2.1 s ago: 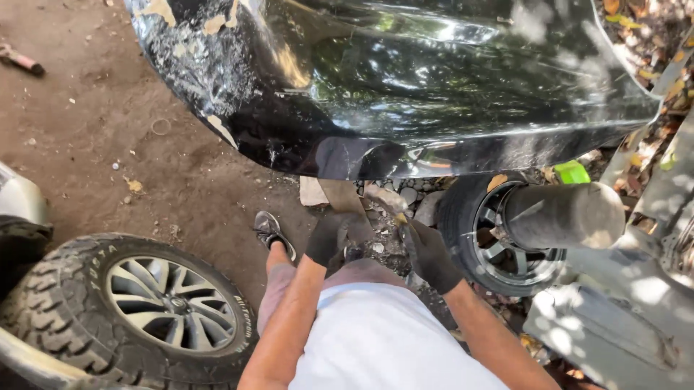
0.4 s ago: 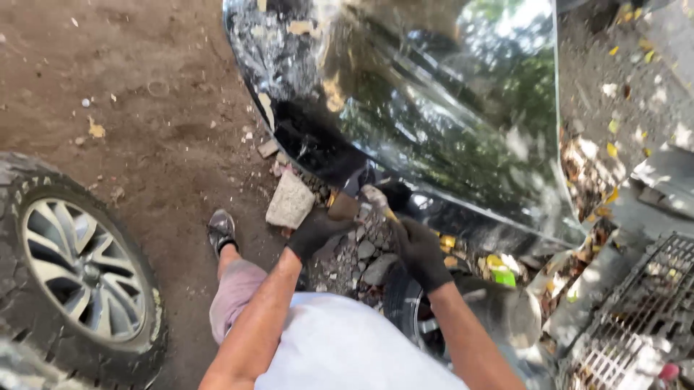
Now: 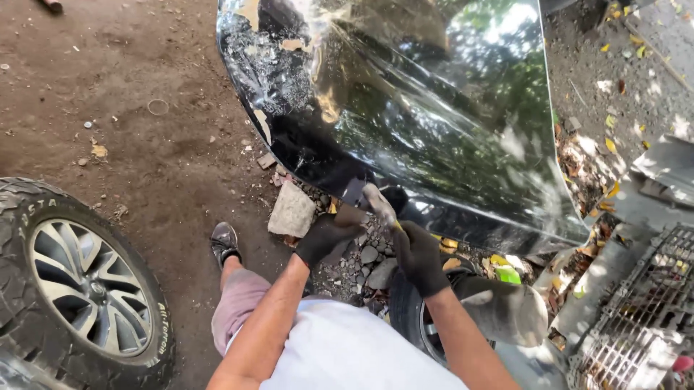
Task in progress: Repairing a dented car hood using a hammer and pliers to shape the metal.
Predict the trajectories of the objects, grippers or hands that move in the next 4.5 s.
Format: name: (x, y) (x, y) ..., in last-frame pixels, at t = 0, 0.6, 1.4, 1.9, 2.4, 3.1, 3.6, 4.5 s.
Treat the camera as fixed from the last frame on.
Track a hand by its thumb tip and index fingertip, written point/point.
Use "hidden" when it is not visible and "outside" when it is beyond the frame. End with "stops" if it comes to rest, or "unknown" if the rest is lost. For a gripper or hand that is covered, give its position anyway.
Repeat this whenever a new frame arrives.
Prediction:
hammer with yellow and black handle: (394, 222) (407, 236) (349, 228) (307, 159) (264, 119) (244, 108) (274, 205) (234, 197)
flat rusty steel plate: (345, 225) (341, 226) (260, 181) (218, 141) (227, 142) (215, 127) (218, 135) (216, 173)
left hand: (362, 234)/(361, 231) (356, 222)/(356, 220) (279, 166)/(280, 159) (239, 143)/(244, 140) (246, 144)/(249, 146) (235, 124)/(240, 130) (236, 131)/(246, 134) (227, 172)/(241, 176)
right hand: (394, 228)/(393, 230) (410, 244)/(407, 251) (358, 240)/(359, 240) (309, 173)/(311, 170) (268, 127)/(275, 124) (243, 110)/(251, 114) (263, 208)/(272, 218) (202, 195)/(243, 188)

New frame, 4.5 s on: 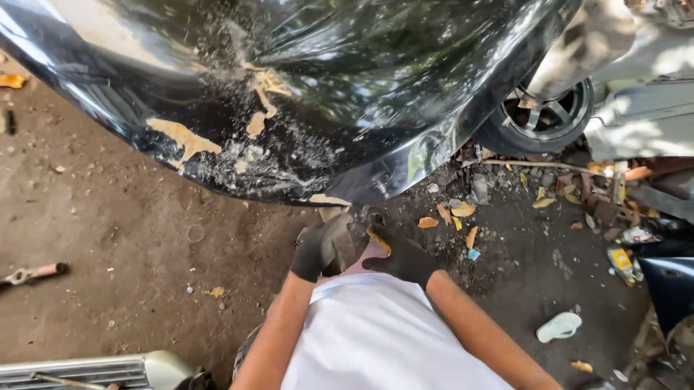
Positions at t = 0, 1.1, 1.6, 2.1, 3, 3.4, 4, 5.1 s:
hammer with yellow and black handle: (378, 239) (352, 250) (381, 259) (364, 214) (363, 216) (339, 212) (337, 195) (322, 187)
flat rusty steel plate: (336, 235) (333, 229) (324, 230) (340, 231) (332, 224) (326, 224) stops
left hand: (342, 226)/(348, 216) (339, 214)/(348, 207) (337, 209)/(343, 206) (349, 208)/(357, 202) (340, 196)/(345, 198) (338, 196)/(342, 197) stops
right hand: (367, 264)/(371, 226) (341, 248)/(347, 250) (381, 274)/(389, 261) (368, 229)/(370, 231) (369, 228)/(368, 226) (345, 223)/(345, 212) (348, 205)/(349, 198) (335, 198)/(341, 200)

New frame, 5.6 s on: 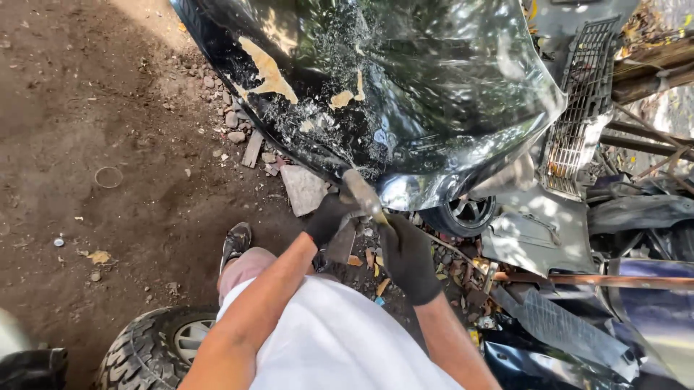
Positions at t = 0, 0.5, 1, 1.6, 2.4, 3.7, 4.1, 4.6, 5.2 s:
hammer with yellow and black handle: (376, 213) (402, 204) (371, 201) (356, 196) (360, 195) (373, 211) (374, 196) (365, 203) (368, 198)
flat rusty steel plate: (343, 232) (330, 230) (332, 231) (331, 228) (330, 231) (330, 231) (330, 223) (328, 227) (327, 222)
left hand: (364, 207)/(367, 207) (352, 208)/(351, 213) (352, 206)/(352, 209) (352, 212)/(352, 217) (351, 203)/(351, 206) (352, 207)/(354, 207) (351, 207)/(352, 213) (352, 208)/(350, 216) (351, 204)/(349, 208)
right hand: (384, 222)/(380, 219) (409, 217)/(397, 223) (379, 216)/(374, 223) (369, 206)/(367, 212) (368, 210)/(366, 212) (379, 216)/(374, 215) (382, 209)/(377, 207) (376, 219)/(373, 218) (377, 211)/(369, 214)

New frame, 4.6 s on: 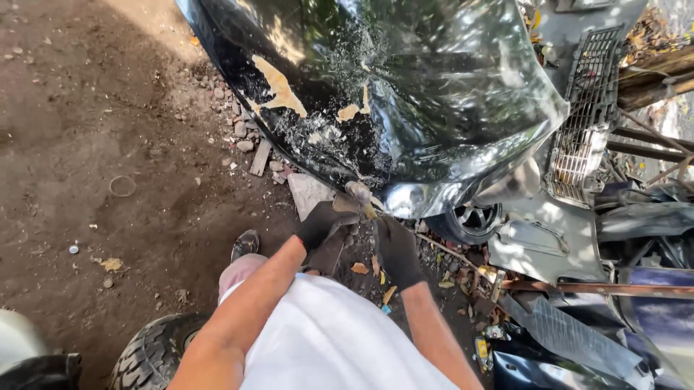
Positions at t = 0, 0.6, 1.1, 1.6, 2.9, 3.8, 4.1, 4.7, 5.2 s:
hammer with yellow and black handle: (370, 211) (373, 207) (366, 211) (375, 207) (397, 228) (364, 202) (355, 197) (366, 197) (381, 201)
flat rusty steel plate: (333, 235) (332, 230) (329, 228) (324, 227) (330, 223) (328, 228) (327, 223) (326, 221) (319, 209)
left hand: (356, 216)/(355, 224) (355, 212)/(354, 216) (355, 211)/(354, 218) (345, 217)/(342, 222) (350, 203)/(350, 214) (345, 196)/(347, 199) (346, 203)/(349, 200) (347, 198)/(350, 203) (347, 190)/(347, 192)
right hand: (380, 227)/(378, 227) (381, 220)/(374, 223) (374, 221)/(371, 220) (379, 219)/(373, 218) (405, 241)/(392, 235) (371, 217)/(368, 215) (367, 212)/(364, 209) (369, 205)/(369, 198) (387, 216)/(381, 213)

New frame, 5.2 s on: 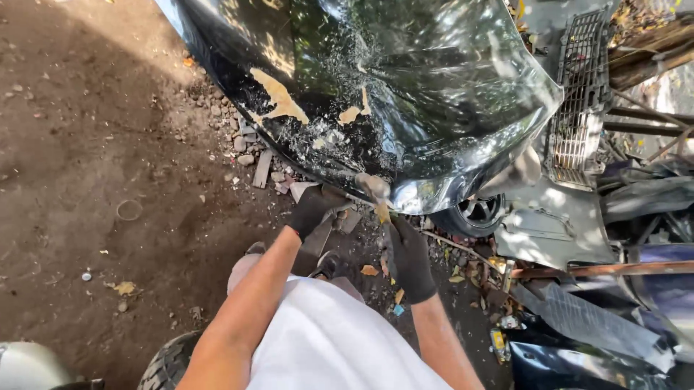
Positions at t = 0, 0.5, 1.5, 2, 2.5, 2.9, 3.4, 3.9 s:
hammer with yellow and black handle: (382, 211) (405, 196) (336, 272) (385, 217) (419, 218) (386, 230) (370, 224) (379, 255)
flat rusty steel plate: (321, 222) (325, 234) (344, 297) (318, 248) (325, 247) (327, 242) (330, 237) (335, 237)
left hand: (347, 202)/(347, 205) (358, 217)/(354, 204) (362, 294)/(352, 279) (323, 261)/(308, 253) (335, 245)/(324, 240) (339, 244)/(327, 239) (340, 244)/(326, 236) (340, 239)/(328, 232)
right hand: (388, 226)/(382, 223) (406, 210)/(406, 196) (357, 279)/(341, 273) (399, 232)/(385, 220) (432, 232)/(418, 215) (404, 240)/(387, 220) (390, 233)/(374, 221) (400, 255)/(381, 251)

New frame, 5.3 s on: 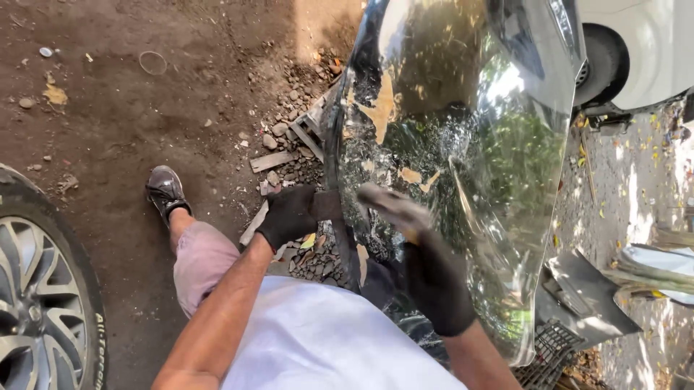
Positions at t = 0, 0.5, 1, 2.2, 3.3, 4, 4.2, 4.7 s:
hammer with yellow and black handle: (409, 229) (380, 225) (396, 219) (420, 205) (401, 218) (429, 270) (411, 301) (355, 280)
flat rusty steel plate: (318, 206) (317, 205) (318, 203) (321, 204) (320, 200) (327, 220) (326, 214) (316, 216)
left hand: (319, 209)/(308, 204) (318, 218)/(321, 199) (318, 214)/(316, 200) (321, 210)/(318, 201) (322, 214)/(328, 194) (338, 229)/(340, 217) (339, 220)/(345, 210) (325, 215)/(329, 222)
right hand: (409, 253)/(419, 233) (385, 250)/(384, 230) (403, 242)/(407, 217) (424, 227)/(429, 203) (401, 243)/(407, 220) (422, 279)/(422, 286) (401, 306)/(393, 309) (347, 282)/(336, 291)

